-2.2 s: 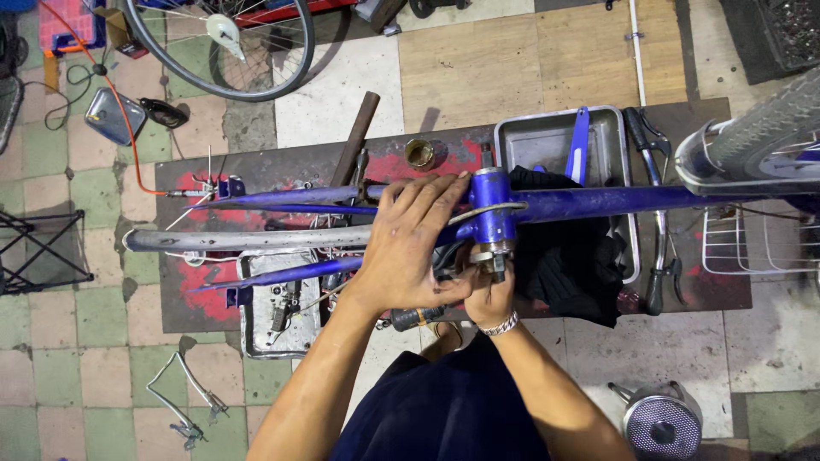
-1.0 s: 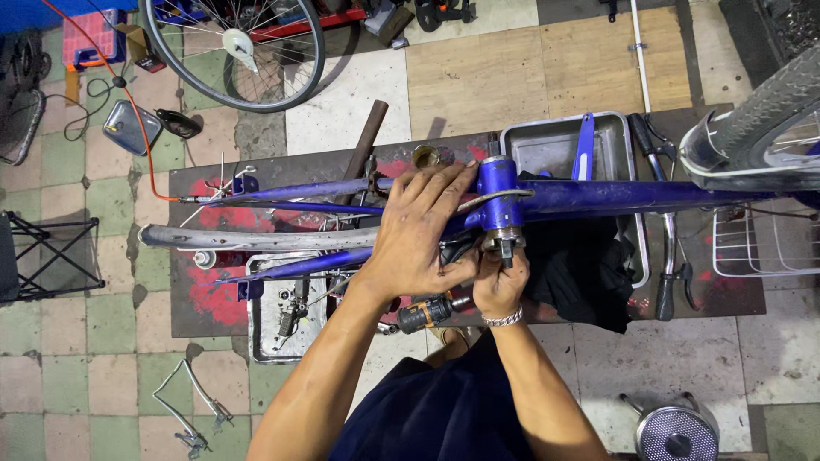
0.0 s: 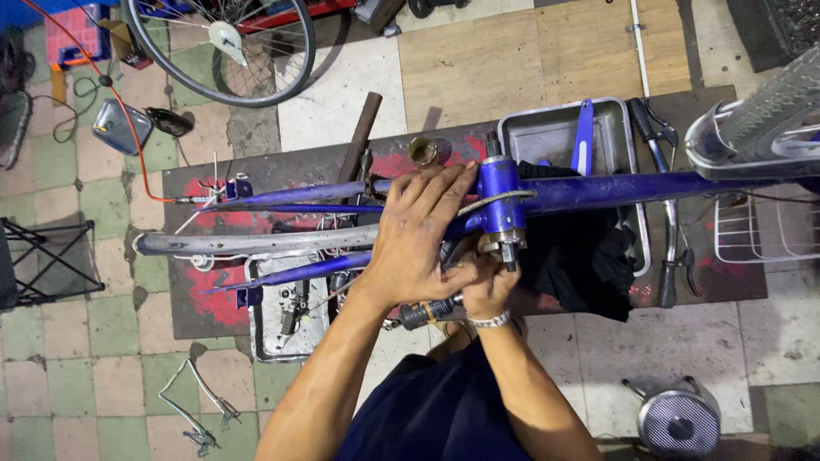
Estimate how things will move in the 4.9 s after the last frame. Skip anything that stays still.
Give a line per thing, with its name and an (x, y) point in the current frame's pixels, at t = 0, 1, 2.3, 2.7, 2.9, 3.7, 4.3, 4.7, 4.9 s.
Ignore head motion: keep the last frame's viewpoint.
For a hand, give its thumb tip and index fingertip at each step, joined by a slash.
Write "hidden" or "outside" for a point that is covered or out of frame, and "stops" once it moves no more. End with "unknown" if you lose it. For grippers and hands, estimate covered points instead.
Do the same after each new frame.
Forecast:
large steel open-end wrench: (492, 248) (559, 249) (549, 156) (546, 156) (546, 160) (581, 169) (547, 245) (664, 232) (647, 232)
threaded metal bottom bracket cup: (507, 239) (507, 239) (497, 231) (489, 234) (500, 238) (502, 231) (518, 238) (508, 240) (499, 239)
left hand: (483, 271)/(469, 164) (488, 269)/(469, 160) (519, 233)/(487, 245) (518, 230)/(497, 235) (529, 235)/(486, 242) (535, 232)/(493, 231) (545, 279)/(500, 255) (530, 266)/(489, 255) (525, 269)/(479, 256)
right hand: (483, 245)/(479, 235) (525, 251)/(531, 237) (528, 166)/(539, 166) (528, 169)/(537, 163) (528, 173)/(536, 166) (569, 195)/(570, 168) (545, 255)/(546, 246) (541, 257)/(555, 247) (537, 262)/(549, 258)

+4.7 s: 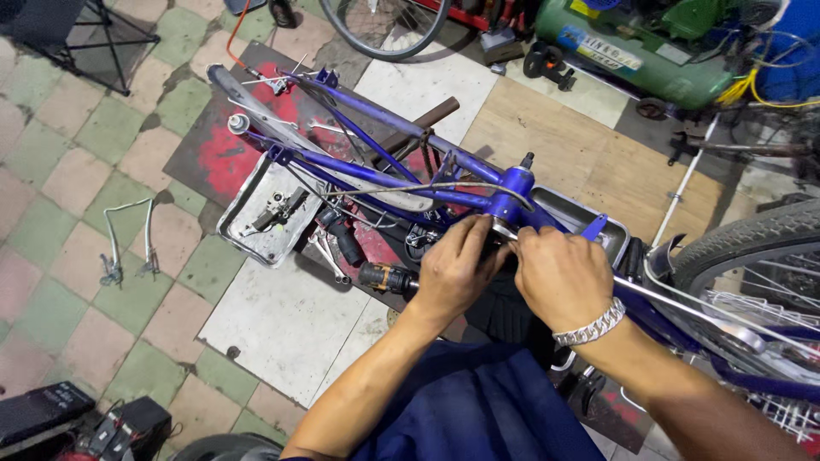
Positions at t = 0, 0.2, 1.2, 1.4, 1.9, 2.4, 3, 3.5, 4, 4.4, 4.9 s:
large steel open-end wrench: (612, 278) (602, 271) (452, 276) (419, 239) (421, 213) (422, 209) (443, 216) (528, 251) (555, 291) (573, 288) (570, 253)
left hand: (508, 248)/(488, 215) (502, 249)/(479, 215) (448, 288)/(443, 278) (417, 247)/(405, 238) (422, 223)/(418, 211) (430, 221)/(426, 211) (443, 223)/(447, 213) (543, 279)/(562, 275) (524, 281)/(514, 261) (514, 240)/(482, 234) (502, 246)/(472, 233)
right hand: (519, 248)/(532, 249) (514, 251)/(523, 255) (479, 281)/(477, 267) (477, 265)/(474, 246) (494, 254)/(496, 226) (483, 253)/(489, 224) (479, 251)/(502, 221) (520, 259)/(559, 226) (548, 320)/(558, 326) (561, 311)/(550, 330) (563, 272)/(559, 292)

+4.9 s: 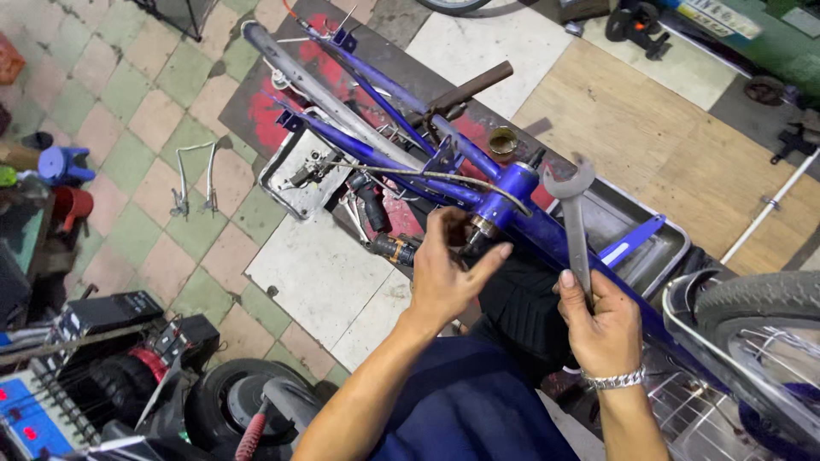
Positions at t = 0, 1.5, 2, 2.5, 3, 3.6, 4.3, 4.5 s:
large steel open-end wrench: (578, 254) (589, 226) (594, 222) (598, 223) (597, 224) (604, 214) (596, 208) (598, 208)
threaded metal bottom bracket cup: (486, 228) (484, 245) (475, 250) (476, 255) (475, 255) (471, 250) (459, 248) (459, 247)
left hand: (492, 241)/(467, 222) (464, 243)/(485, 262) (475, 264)/(477, 244) (485, 272)/(475, 243) (486, 274)/(473, 241) (483, 265)/(459, 238) (469, 264)/(447, 240) (468, 264)/(447, 242)
right hand: (563, 274)/(559, 294) (572, 241)/(570, 265) (573, 241)/(572, 265) (576, 240)/(574, 263) (576, 241)/(573, 266) (583, 236)/(579, 263) (575, 225)/(576, 256) (577, 226)/(578, 257)

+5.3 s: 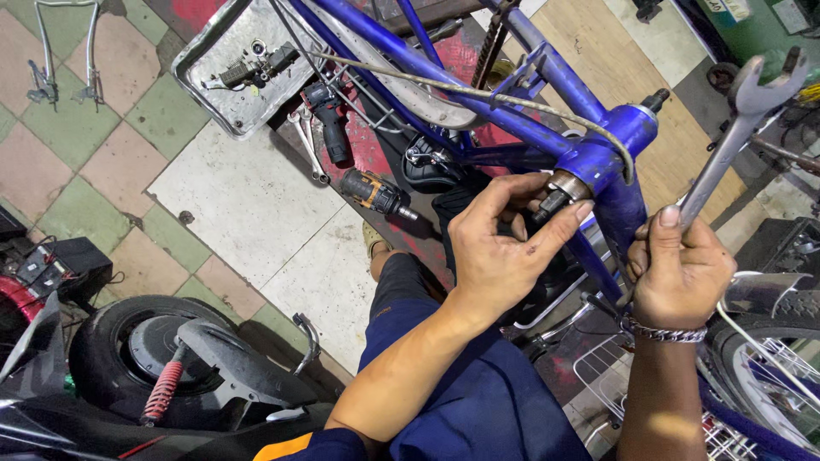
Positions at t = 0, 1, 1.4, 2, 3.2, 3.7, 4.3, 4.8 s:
large steel open-end wrench: (705, 186) (688, 192) (683, 193) (670, 199) stops
threaded metal bottom bracket cup: (568, 187) (562, 182) (560, 182) (555, 184) (575, 187) (550, 187) (549, 186) (555, 185)
left hand: (580, 209)/(546, 180) (574, 201)/(541, 173) (559, 189)/(545, 184) (549, 183)/(541, 187) (572, 200)/(577, 177) (558, 196)/(541, 185) (559, 192)/(551, 201) (570, 197)/(546, 194)
right hand: (669, 208)/(645, 236) (660, 207)/(637, 230) (653, 207)/(629, 232) (644, 211)/(621, 235) stops

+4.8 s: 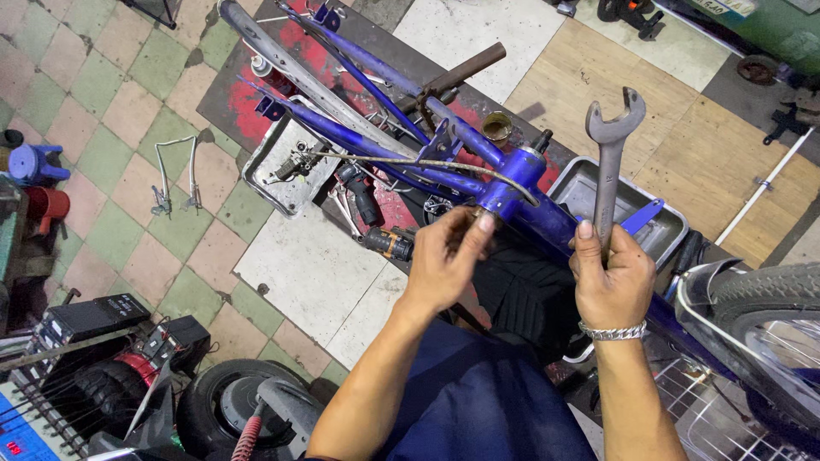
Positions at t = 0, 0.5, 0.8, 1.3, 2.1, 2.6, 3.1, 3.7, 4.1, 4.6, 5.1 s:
large steel open-end wrench: (605, 207) (605, 206) (600, 207) (605, 206) (603, 204) (600, 205) (588, 217) (567, 292) (542, 273) (511, 251) (467, 237)
threaded metal bottom bracket cup: (487, 216) (490, 217) (485, 218) (489, 217) (493, 215) (487, 210) (470, 233) (452, 223) (462, 223) (473, 223) (472, 218)
left hand: (494, 225)/(489, 225) (500, 231)/(470, 201) (473, 214)/(501, 238) (482, 213)/(497, 228) (473, 202)/(502, 234) (491, 213)/(493, 236) (501, 237)/(480, 237) (471, 256)/(478, 225) (472, 256)/(473, 226) (467, 258)/(466, 224) (452, 265)/(445, 210)
right hand: (581, 221)/(578, 247) (580, 221)/(575, 246) (577, 220)/(575, 246) (580, 220)/(576, 244) (578, 217)/(575, 243) (575, 218)/(575, 245) (574, 232)/(578, 260) (574, 318)/(596, 319) (548, 283)/(560, 285) (506, 262)/(506, 257) (413, 252)/(412, 232)

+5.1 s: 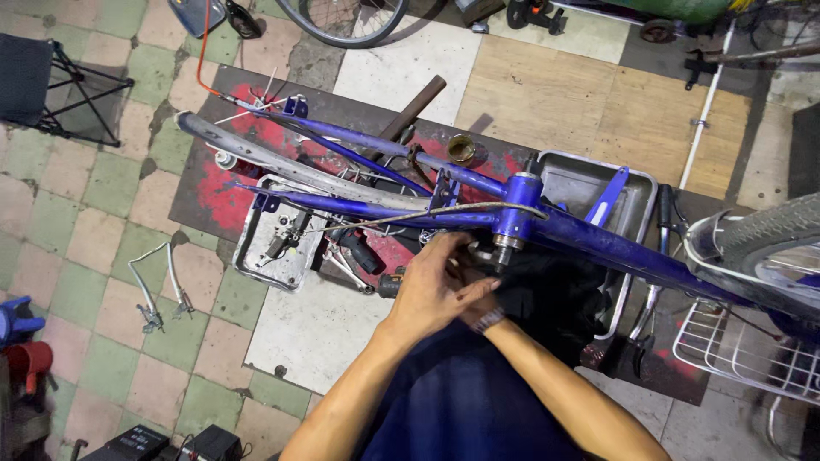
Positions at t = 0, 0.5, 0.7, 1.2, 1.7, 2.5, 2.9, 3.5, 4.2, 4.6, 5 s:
large steel open-end wrench: (479, 256) (536, 279) (557, 275) (539, 263) (511, 259) (519, 261) (487, 254) (564, 285) (562, 283) (523, 263) (548, 273)
left hand: (497, 287)/(471, 240) (509, 286)/(482, 234) (520, 289)/(485, 216) (520, 260)/(501, 187) (505, 258)/(494, 201) (499, 259)/(489, 204) (497, 263)/(490, 201) (510, 278)/(492, 200) (506, 261)/(490, 200) stops
right hand: (434, 287)/(427, 268) (544, 283)/(549, 277) (559, 282)/(568, 279) (536, 263)/(545, 261) (495, 261)/(473, 269) (504, 262)/(495, 260) (479, 256)/(477, 245) (541, 277)/(560, 271) (546, 276)/(562, 283) (515, 262)/(521, 255) (538, 268)/(549, 274)

